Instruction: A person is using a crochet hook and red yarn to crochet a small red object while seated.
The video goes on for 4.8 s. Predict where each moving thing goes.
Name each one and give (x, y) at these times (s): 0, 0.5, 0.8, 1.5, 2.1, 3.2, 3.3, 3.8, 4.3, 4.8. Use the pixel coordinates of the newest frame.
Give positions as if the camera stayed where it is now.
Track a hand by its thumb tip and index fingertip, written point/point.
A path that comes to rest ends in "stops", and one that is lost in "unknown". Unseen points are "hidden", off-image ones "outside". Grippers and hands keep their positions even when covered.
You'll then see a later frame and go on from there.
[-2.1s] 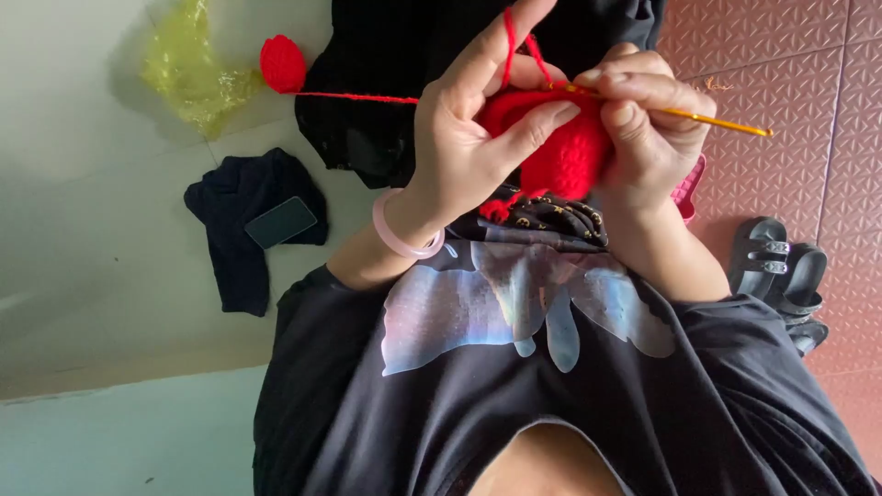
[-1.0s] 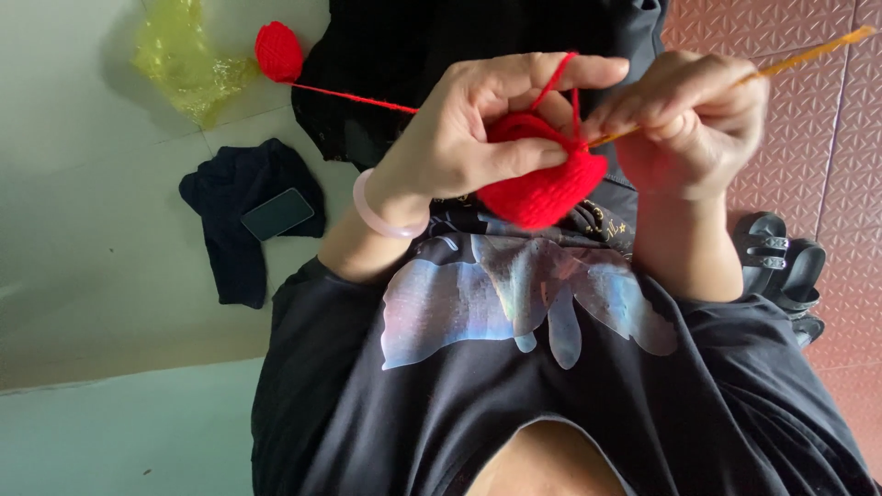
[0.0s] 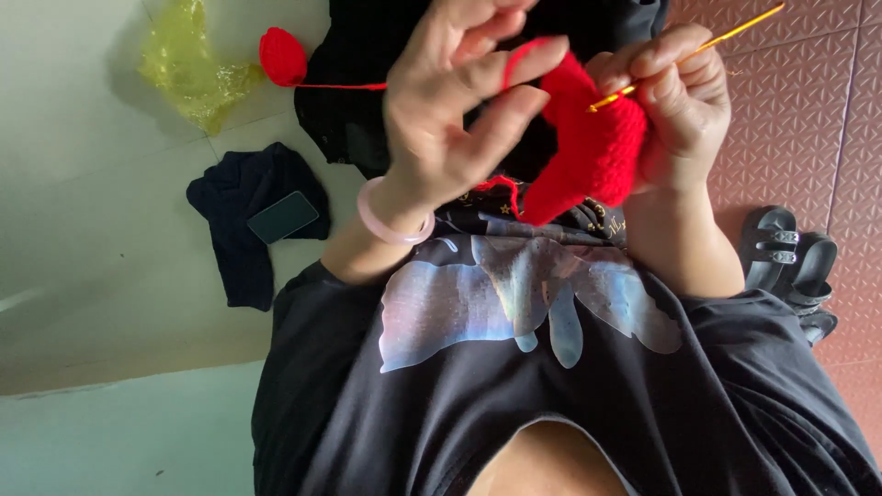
gold crochet hook: (686, 56) (703, 54) (721, 61) (710, 83) (677, 144) (678, 79) (679, 75) (683, 70) (649, 42) (666, 101)
red crocheted piece: (590, 138) (560, 150) (567, 150) (567, 146) (555, 126) (571, 141) (571, 145) (582, 150) (592, 143) (556, 138)
left hand: (540, 84)/(550, 47) (569, 113)/(576, 32) (566, 104)/(552, 39) (556, 95)/(553, 42) (563, 93)/(543, 19) (562, 84)/(567, 37) (567, 94)/(573, 37) (532, 90)/(540, 26) (609, 73)/(575, 124) (575, 103)/outside
right hand: (654, 77)/(649, 73) (663, 75)/(649, 69) (660, 75)/(649, 73) (636, 86)/(625, 94) (620, 99)/(605, 90) (644, 82)/(634, 71) (646, 81)/(637, 73) (635, 80)/(624, 79) (655, 32)/(643, 5) (623, 104)/(616, 87)

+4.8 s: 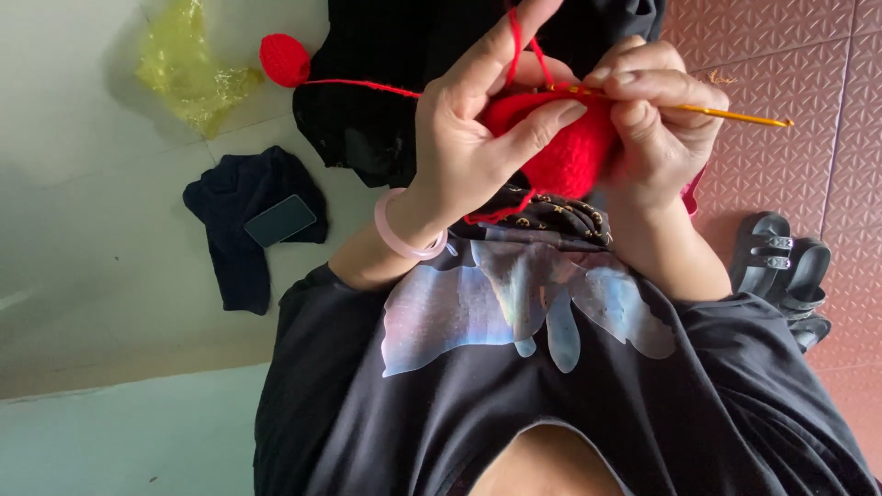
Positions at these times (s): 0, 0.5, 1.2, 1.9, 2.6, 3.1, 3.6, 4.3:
gold crochet hook: (668, 106) (712, 129) (693, 82) (726, 98) (669, 76) (676, 98) (679, 70) (690, 68)
red crocheted piece: (558, 142) (536, 162) (552, 147) (549, 164) (553, 164) (568, 159) (581, 163) (579, 155)
left hand: (577, 107)/outside (570, 133)/(578, 36) (580, 114)/(580, 45) (583, 136)/(583, 30) (578, 137)/(603, 69) (578, 115)/(574, 61) (582, 127)/(588, 61) (564, 114)/(575, 61)
right hand: (625, 109)/(618, 92) (647, 127)/(643, 102) (650, 105)/(643, 91) (667, 112)/(665, 101) (661, 84)/(655, 81) (634, 105)/(624, 94) (660, 78)/(639, 82) (679, 70)/(657, 78)

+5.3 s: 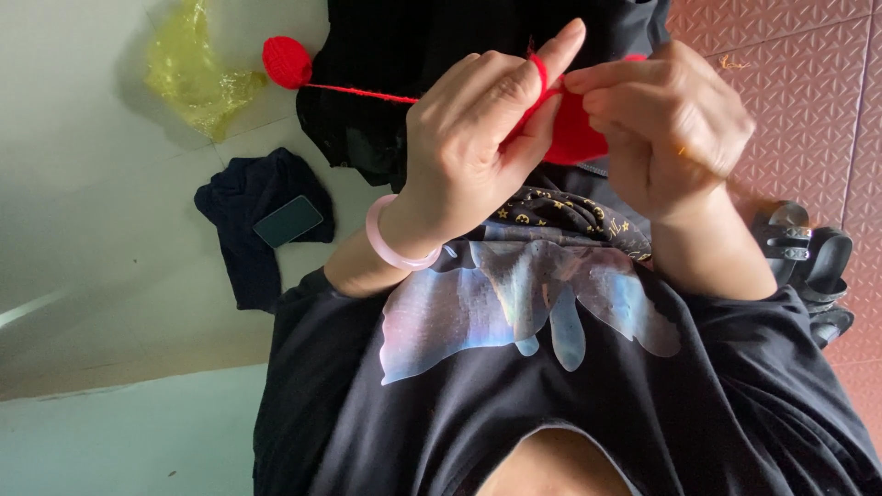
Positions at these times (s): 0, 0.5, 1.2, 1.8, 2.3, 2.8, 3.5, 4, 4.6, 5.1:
gold crochet hook: (668, 138) (681, 140) (717, 79) (700, 95) (710, 58) (720, 59) (719, 82) (726, 69) (674, 76) (701, 92)
red crocheted piece: (573, 121) (578, 120) (575, 118) (576, 132) (600, 151) (609, 155) (606, 149) (610, 156) (585, 166) (576, 151)
left hand: (543, 73)/(571, 36) (581, 85)/outside (544, 50)/(579, 25) (589, 103)/(589, 40) (517, 139)/(525, 152) (470, 148)/(514, 151) (612, 122)/(556, 18) (600, 129)/(642, 125) (588, 108)/outside (590, 121)/outside
right hand: (614, 96)/(594, 104) (663, 99)/(648, 84) (675, 63)/(658, 80) (657, 93)/(640, 84) (664, 75)/(644, 74) (675, 78)/(648, 79) (695, 77)/(683, 64) (702, 46)/(680, 20) (675, 72)/(648, 57) (661, 88)/(640, 71)

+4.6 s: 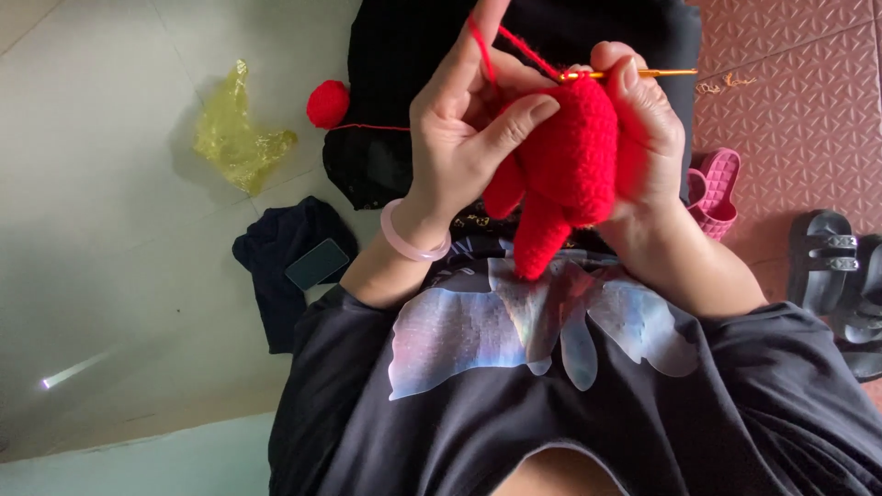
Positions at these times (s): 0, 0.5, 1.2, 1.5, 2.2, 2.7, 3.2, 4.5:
gold crochet hook: (630, 73) (654, 81) (657, 91) (647, 95) (637, 74) (648, 75) (667, 84) (645, 140)
red crocheted piece: (560, 160) (549, 147) (518, 145) (502, 170) (548, 156) (544, 157) (547, 148) (544, 120)
left hand: (548, 104)/outside (558, 119)/outside (536, 139)/(518, 15) (520, 159)/(516, 43) (561, 127)/(532, 49) (531, 123)/(512, 57) (530, 122)/(493, 61) (547, 102)/(505, 25)
right hand: (628, 68)/(605, 61) (616, 83)/(598, 72) (612, 94)/(604, 102) (604, 107)/(595, 118) (613, 86)/(602, 94) (629, 74)/(616, 84) (608, 93)/(599, 100) (605, 106)/(597, 88)

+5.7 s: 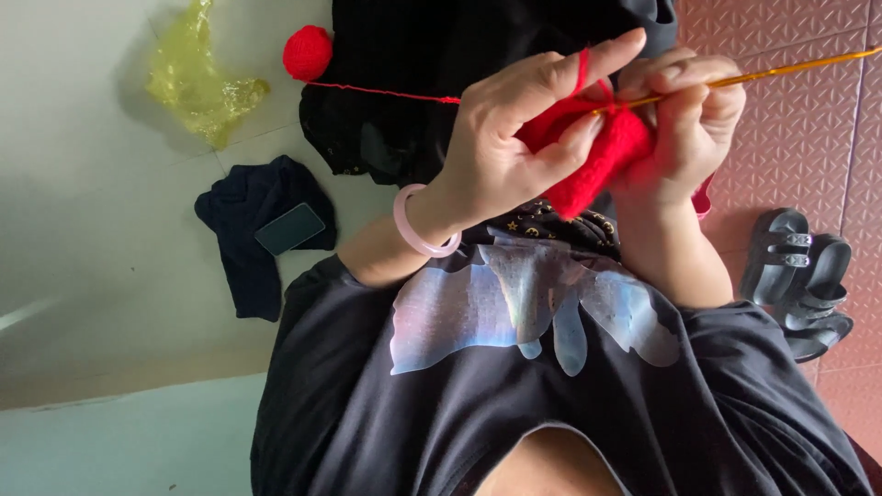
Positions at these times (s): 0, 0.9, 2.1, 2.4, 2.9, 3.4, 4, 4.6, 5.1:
gold crochet hook: (730, 81) (719, 124) (685, 83) (663, 88) (669, 79) (705, 95) (746, 120) (741, 197) (733, 142)
red crocheted piece: (590, 149) (620, 163) (607, 160) (596, 164) (598, 160) (583, 155) (592, 173) (584, 177) (566, 172)
left hand: (601, 108)/(604, 59) (599, 125)/(611, 86) (596, 122)/(629, 83) (600, 98)/(576, 5) (604, 101)/(579, 8) (595, 120)/(556, 2) (597, 144)/(596, 28) (600, 150)/(598, 43) (590, 155)/(620, 41)
right hand: (690, 89)/(665, 91) (635, 127)/(621, 105) (676, 72)/(661, 52) (662, 89)/(653, 63) (679, 77)/(649, 74) (676, 93)/(652, 93) (723, 112)/(691, 113) (699, 169)/(693, 162) (721, 133)/(698, 133)

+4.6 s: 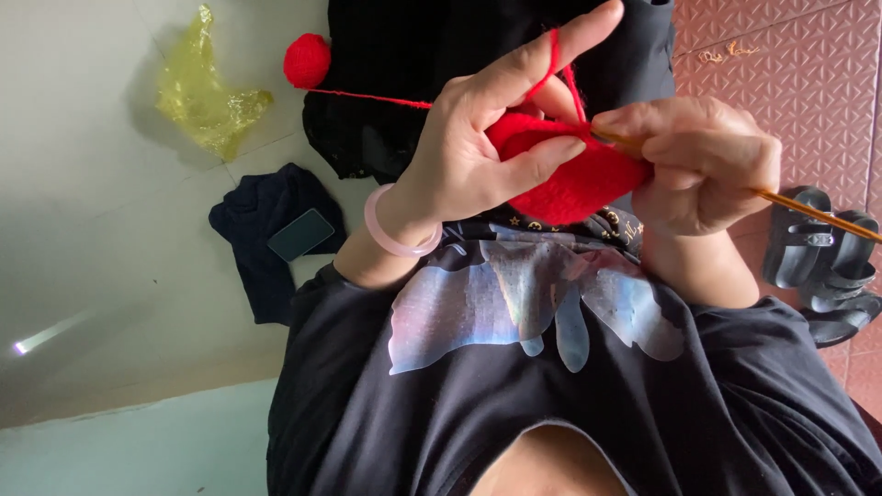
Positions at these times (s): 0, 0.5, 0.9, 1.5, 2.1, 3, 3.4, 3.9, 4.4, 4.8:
gold crochet hook: (730, 183) (718, 127) (700, 147) (684, 130) (705, 166) (674, 99) (693, 66) (726, 70) (722, 162) (670, 190)
red crocheted piece: (568, 171) (549, 167) (571, 153) (568, 151) (538, 159) (574, 153) (583, 162) (585, 157) (580, 147) (571, 127)
left hand: (584, 143)/(564, 35) (577, 147)/(587, 32) (603, 121)/(584, 22) (594, 117)/outside (556, 132)/(527, 10) (585, 102)/(569, 43) (570, 121)/(577, 50) (564, 118)/(545, 53) (553, 102)/(543, 52) (567, 100)/(561, 53)
right hand: (684, 157)/(681, 149) (704, 118)/(684, 118) (660, 128)/(655, 115) (660, 122)/(658, 110) (660, 129)/(652, 132) (654, 104)/(642, 95) (682, 69)/(665, 73) (697, 72)/(683, 65) (676, 104)/(637, 123) (641, 140)/(625, 129)

